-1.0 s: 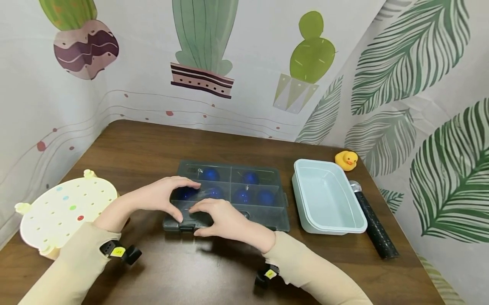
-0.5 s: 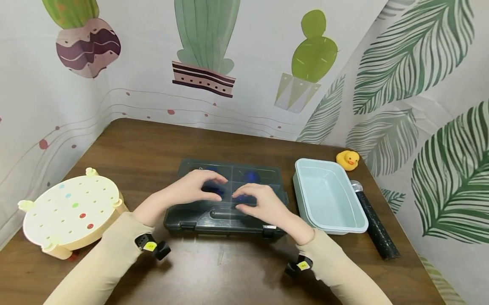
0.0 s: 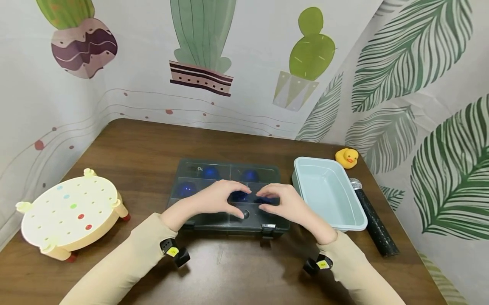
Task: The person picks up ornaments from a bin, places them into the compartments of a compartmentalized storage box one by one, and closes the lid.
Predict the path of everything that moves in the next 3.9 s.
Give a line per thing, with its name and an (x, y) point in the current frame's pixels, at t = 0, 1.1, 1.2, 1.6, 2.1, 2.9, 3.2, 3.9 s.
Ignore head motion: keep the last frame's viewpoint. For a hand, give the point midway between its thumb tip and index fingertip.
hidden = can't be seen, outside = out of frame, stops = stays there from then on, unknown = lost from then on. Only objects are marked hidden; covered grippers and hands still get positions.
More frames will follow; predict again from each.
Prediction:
left hand: (249, 205) (255, 215) stops
right hand: (258, 202) (264, 216) (264, 216) (264, 218) (266, 225) (265, 222) stops

